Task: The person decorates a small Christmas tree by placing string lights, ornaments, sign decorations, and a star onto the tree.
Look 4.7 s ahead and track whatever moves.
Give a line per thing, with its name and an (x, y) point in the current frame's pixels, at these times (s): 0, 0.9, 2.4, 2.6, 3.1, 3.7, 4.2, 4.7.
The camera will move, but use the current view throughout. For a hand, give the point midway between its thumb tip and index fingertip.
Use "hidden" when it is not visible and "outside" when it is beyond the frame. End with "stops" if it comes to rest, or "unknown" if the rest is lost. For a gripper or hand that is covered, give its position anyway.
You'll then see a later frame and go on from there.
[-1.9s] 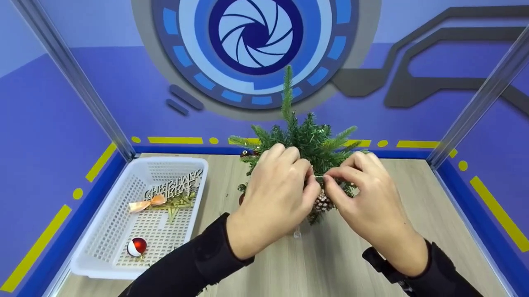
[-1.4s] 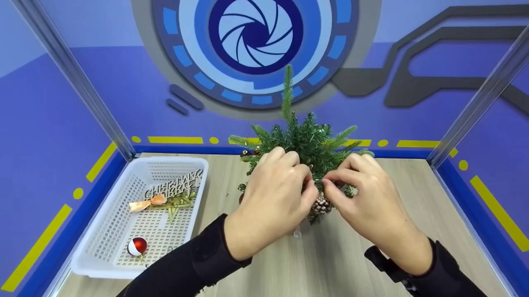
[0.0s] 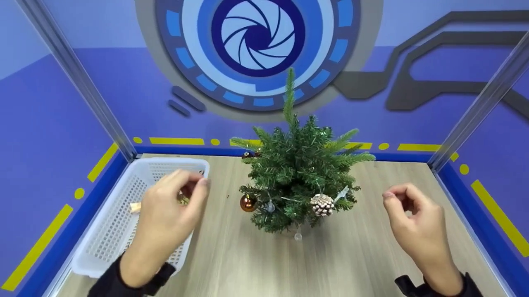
red and white ball ornament: (138, 248) (137, 249) (164, 196) (178, 195) (251, 244) (277, 260) (283, 264) (296, 274)
left hand: (209, 186) (150, 235) (177, 202) (192, 200) (263, 247) (289, 265) (296, 266) (308, 261)
right hand: (385, 198) (353, 223) (351, 231) (348, 236) (315, 265) (305, 260) (308, 255) (310, 260)

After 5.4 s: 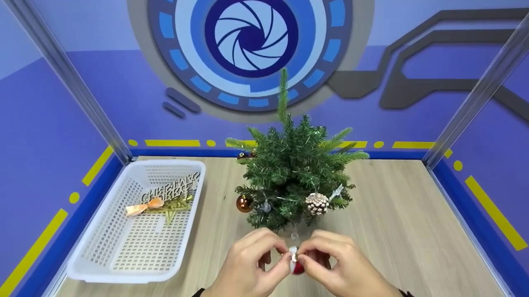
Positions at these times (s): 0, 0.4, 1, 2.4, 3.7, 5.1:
red and white ball ornament: (296, 263) (295, 258) (291, 237) (289, 237) (291, 237) (233, 180)
left hand: (292, 257) (287, 250) (285, 225) (285, 218) (277, 235) (283, 234)
right hand: (302, 259) (302, 246) (303, 224) (298, 222) (306, 234) (305, 213)

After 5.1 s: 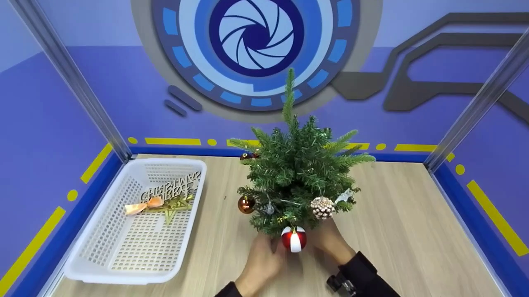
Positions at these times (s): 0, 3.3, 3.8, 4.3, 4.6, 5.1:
left hand: (285, 236) (277, 226) (276, 235) stops

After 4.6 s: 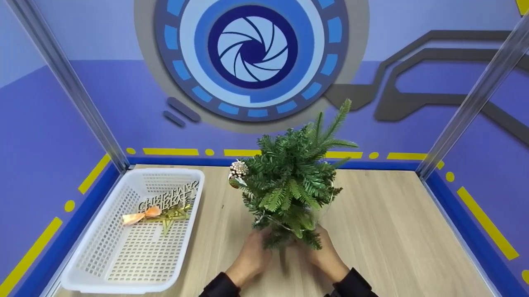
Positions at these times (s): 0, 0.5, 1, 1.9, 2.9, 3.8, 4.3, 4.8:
orange and pale pink ribbon bow: (143, 215) (143, 215) (143, 215) (143, 215) (146, 213) (144, 213) (146, 196) (191, 193)
left hand: (272, 242) (272, 242) (273, 242) (221, 245) (146, 209) (143, 221) (148, 201) (188, 198)
right hand: (295, 226) (298, 225) (298, 225) (331, 236) (336, 237) (338, 241) (344, 239) (355, 229)

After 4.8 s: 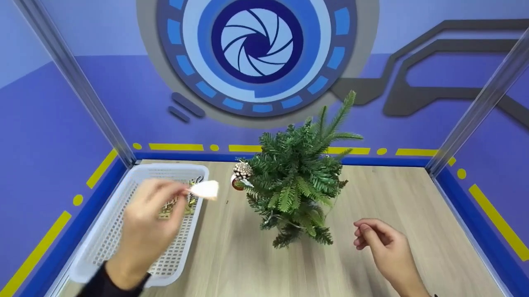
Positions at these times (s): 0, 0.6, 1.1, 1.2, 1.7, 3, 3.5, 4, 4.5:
orange and pale pink ribbon bow: (192, 191) (282, 258) (302, 270) (302, 270) (317, 259) (323, 250) (328, 236) (320, 224) (315, 219)
left hand: (190, 195) (277, 255) (302, 265) (302, 264) (306, 259) (321, 251) (315, 240) (299, 232) (290, 230)
right hand: (360, 228) (343, 257) (317, 270) (317, 271) (332, 264) (338, 248) (348, 236) (341, 225) (337, 220)

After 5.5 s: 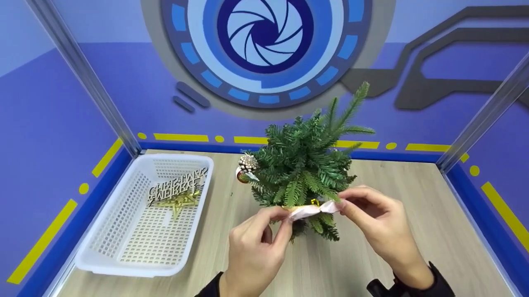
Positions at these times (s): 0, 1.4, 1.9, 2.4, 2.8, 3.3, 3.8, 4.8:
left hand: (293, 220) (294, 219) (295, 220) (297, 222) (295, 224) (288, 228) (270, 230) (178, 165)
right hand: (343, 205) (340, 203) (340, 205) (344, 204) (347, 203) (352, 206) (355, 213) (361, 214)

